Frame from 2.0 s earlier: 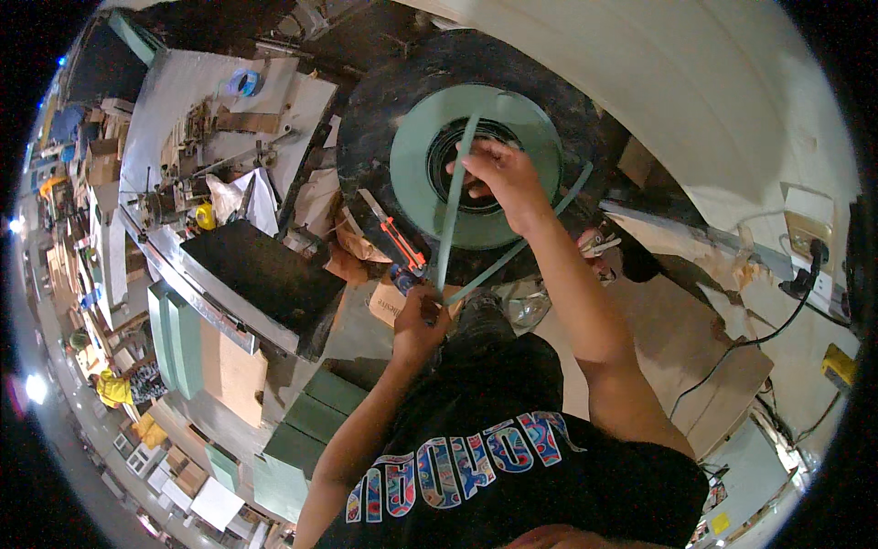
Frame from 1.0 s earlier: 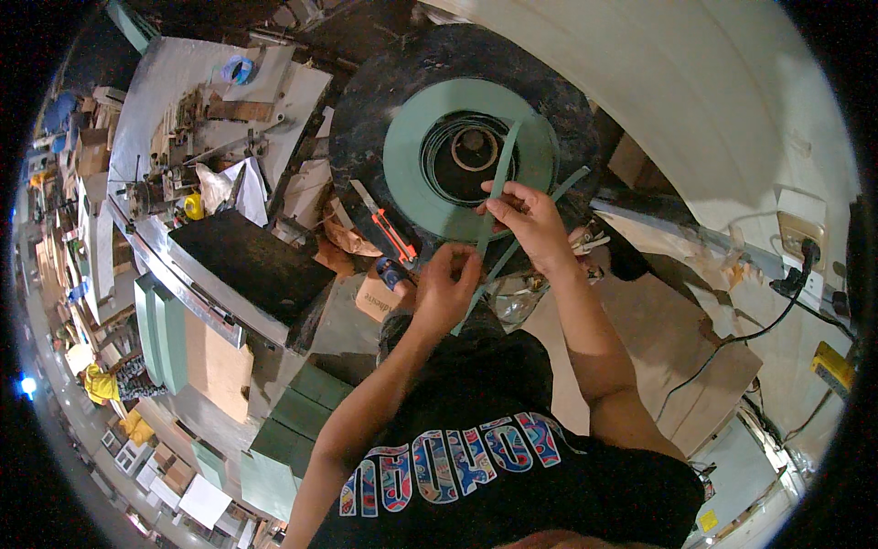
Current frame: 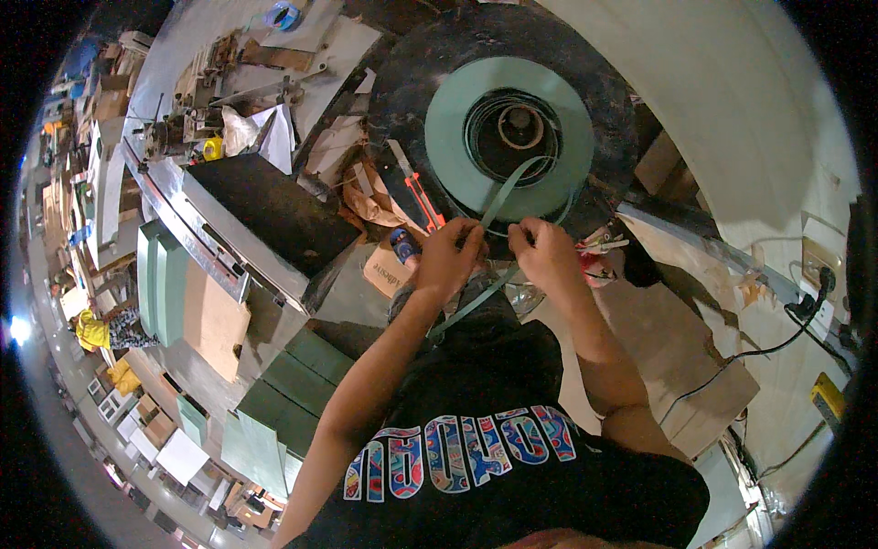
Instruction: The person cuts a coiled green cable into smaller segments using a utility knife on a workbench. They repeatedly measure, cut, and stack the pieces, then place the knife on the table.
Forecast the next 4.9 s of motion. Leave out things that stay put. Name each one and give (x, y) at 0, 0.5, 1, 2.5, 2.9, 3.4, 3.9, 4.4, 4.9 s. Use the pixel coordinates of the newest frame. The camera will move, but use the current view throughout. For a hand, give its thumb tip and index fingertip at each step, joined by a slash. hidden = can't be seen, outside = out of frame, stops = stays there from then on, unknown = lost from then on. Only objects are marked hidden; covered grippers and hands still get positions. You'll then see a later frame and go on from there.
orange and black utility knife: (420, 194) (417, 173) (516, 147) (530, 192) (541, 216) (561, 217) (585, 221) (581, 75) (513, 25)
left hand: (482, 227)/(480, 228) (475, 254)/(466, 232) (460, 207)/(452, 207) (474, 234)/(474, 228) (505, 244)/(505, 239) (505, 249)/(498, 240) (557, 375)/(563, 358) (457, 200)/(439, 178) (421, 196)/(383, 188)
right hand: (511, 227)/(522, 238) (424, 192)/(425, 177) (508, 178)/(516, 165) (501, 211)/(508, 222) (511, 227)/(512, 242) (532, 224)/(541, 229) (560, 226)/(565, 228) (573, 91)/(590, 92) (520, 40)/(536, 42)

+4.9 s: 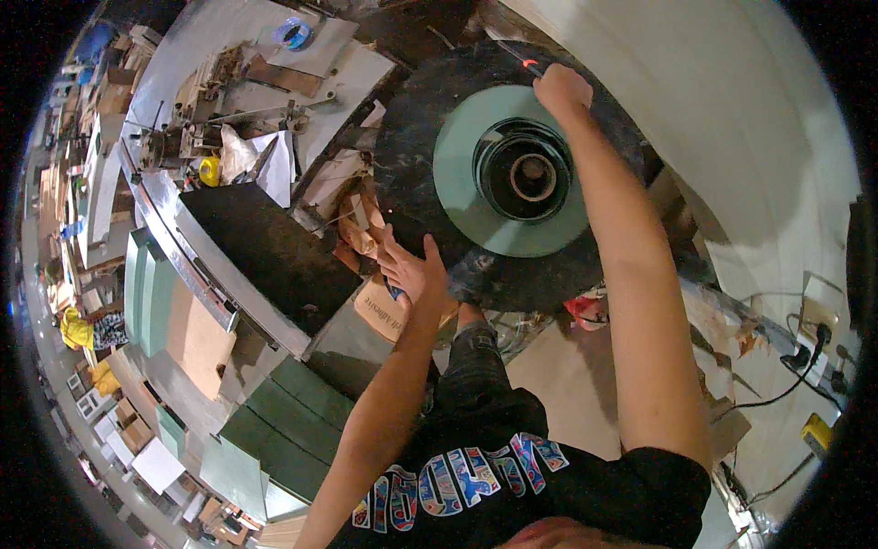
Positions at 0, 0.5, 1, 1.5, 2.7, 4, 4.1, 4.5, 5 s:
coil of green strip: (517, 170) (511, 193) (519, 200) (511, 198) (508, 182) stops
orange and black utility knife: (531, 66) (429, 108) (618, 172) (612, 177) stops
left hand: (424, 240)/(385, 229) (437, 224)/(408, 203) (480, 225)/(467, 191) (481, 196)/(483, 158) (481, 209)/(474, 172) (490, 218)/(493, 197) (490, 221)/(495, 200) (496, 229)/(503, 216) (513, 230)/(516, 215)
right hand: (536, 83)/(552, 85) (447, 120)/(459, 113) (608, 190)/(628, 179) (554, 186)/(554, 155) (555, 169)/(559, 165) (546, 157)/(547, 155) (551, 155)/(550, 152) (553, 157)/(555, 147) (556, 219)/(558, 197)

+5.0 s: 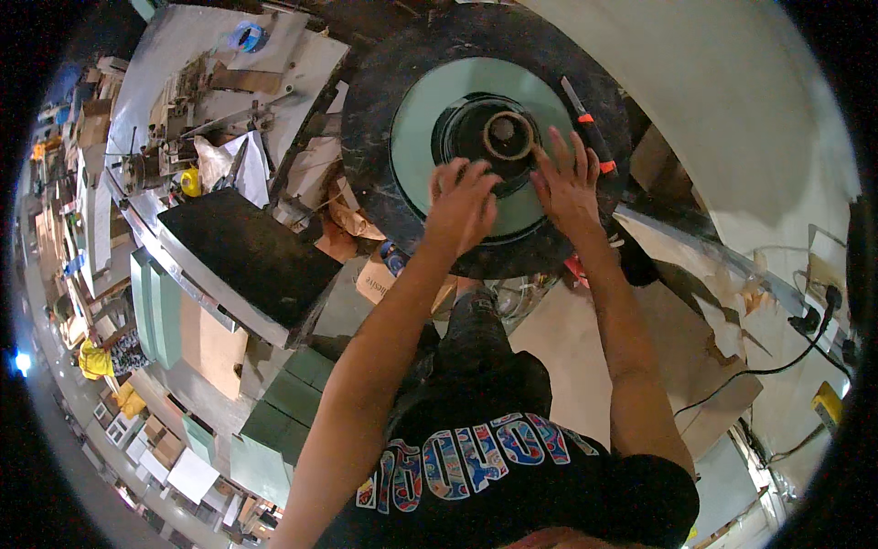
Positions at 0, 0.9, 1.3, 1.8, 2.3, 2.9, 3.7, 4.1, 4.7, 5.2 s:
left hand: (490, 195)/(491, 179) (485, 205)/(484, 181) (468, 198)/(466, 181) (492, 207)/(493, 175) (508, 209)/(510, 184) (538, 218)/(532, 179) (440, 246)/(442, 231) (452, 244)/(457, 235) (395, 222)/(385, 229) (449, 267)/(443, 272)
right hand: (536, 178)/(534, 155) (540, 181)/(535, 157) (543, 186)/(539, 159) (542, 195)/(534, 168) (538, 201)/(530, 175) (496, 92)/(502, 92) (524, 200)/(531, 181) (569, 147)/(574, 133) (490, 50)/(495, 49) (394, 117)/(394, 116)

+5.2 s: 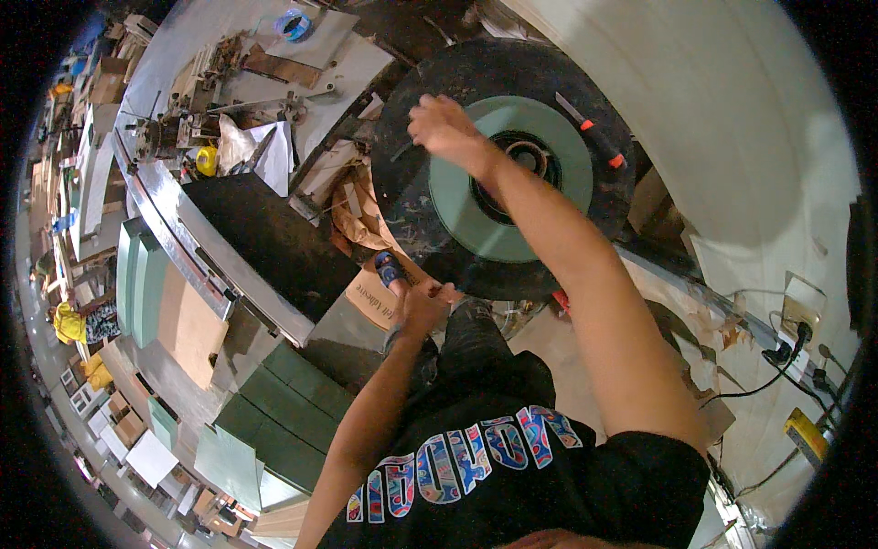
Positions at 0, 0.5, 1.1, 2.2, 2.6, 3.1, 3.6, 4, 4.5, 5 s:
coil of green strip: (510, 178) (514, 183) (515, 186) (515, 190) (514, 188) (523, 193) (522, 190) (510, 190) (491, 190) (490, 190)
left hand: (451, 284)/(443, 288) (468, 297)/(474, 300) (409, 266)/(421, 274) (413, 282)/(410, 294) (401, 281)/(406, 286) (409, 257)/(417, 268) (398, 192)/(413, 200) (373, 184)/(384, 190) (361, 193)/(370, 185) (353, 185)/(374, 188)
right hand: (422, 134)/(422, 133) (420, 238)/(420, 233) (421, 262)/(420, 247) (456, 122)/(463, 132) (488, 178)/(498, 168) (524, 280)/(518, 269) (510, 271)/(505, 259) (434, 138)/(416, 111) (418, 150)/(415, 147) (429, 161)/(427, 157)

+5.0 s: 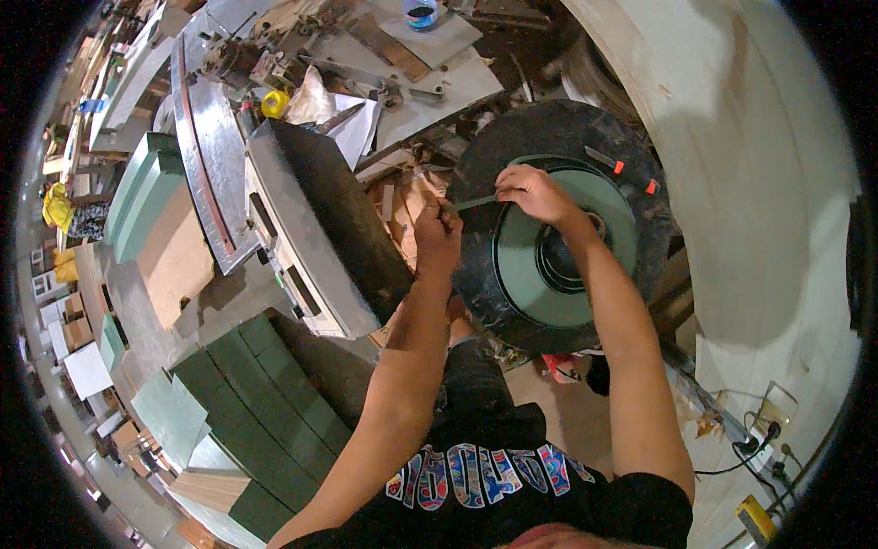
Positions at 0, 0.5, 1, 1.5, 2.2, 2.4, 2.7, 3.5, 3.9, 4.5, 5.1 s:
coil of green strip: (567, 248) (571, 248) (581, 246) (591, 249) (591, 229) stops
orange and black utility knife: (626, 170) (626, 170) (626, 170) (626, 170) (562, 147) (580, 111) (536, 115) (467, 110) (478, 113) (460, 267) (115, 332)
left hand: (421, 193)/(440, 203) (445, 221)/(436, 222) (453, 268)/(443, 267) (478, 316)/(463, 316) (452, 249)/(441, 245) (452, 260)/(442, 257) (460, 283)/(447, 281) (461, 284)/(449, 279) (451, 299)/(452, 292) (361, 354)/(366, 346) (241, 336)/(247, 331)
right hand: (501, 198)/(500, 193) (486, 149)/(492, 147) (450, 119)/(456, 123) (416, 113)/(416, 110) (579, 152)/(584, 142) (583, 127)/(591, 115) (532, 130)/(546, 111) (471, 122)/(473, 104) (478, 123)/(488, 105) (390, 297)/(411, 254) (131, 331)/(139, 324)

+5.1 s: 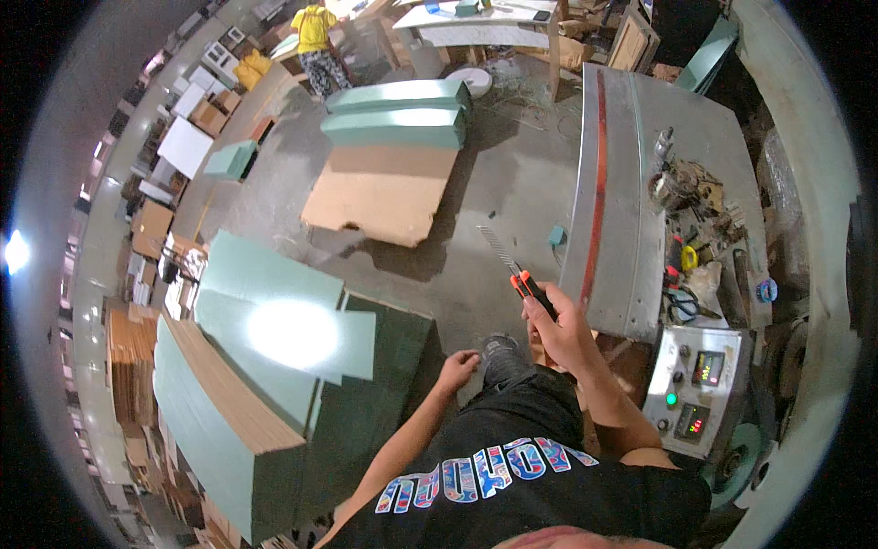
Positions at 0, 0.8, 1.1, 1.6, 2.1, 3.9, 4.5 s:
orange and black utility knife: (525, 284) (500, 131) (511, 119) (570, 128) (612, 133) (640, 210) (666, 309)
left hand: (478, 355)/(479, 353) (475, 110)/(486, 121) (521, 90)/(521, 95) (587, 108)/(586, 115) (625, 119)/(624, 125) (635, 78)/(628, 79) (676, 88)/(676, 90)
right hand: (529, 300)/(525, 297) (497, 135)/(490, 142) (506, 123)/(505, 135) (558, 128)/(560, 140) (601, 134)/(608, 143) (637, 206)/(627, 206) (661, 298)/(660, 313)

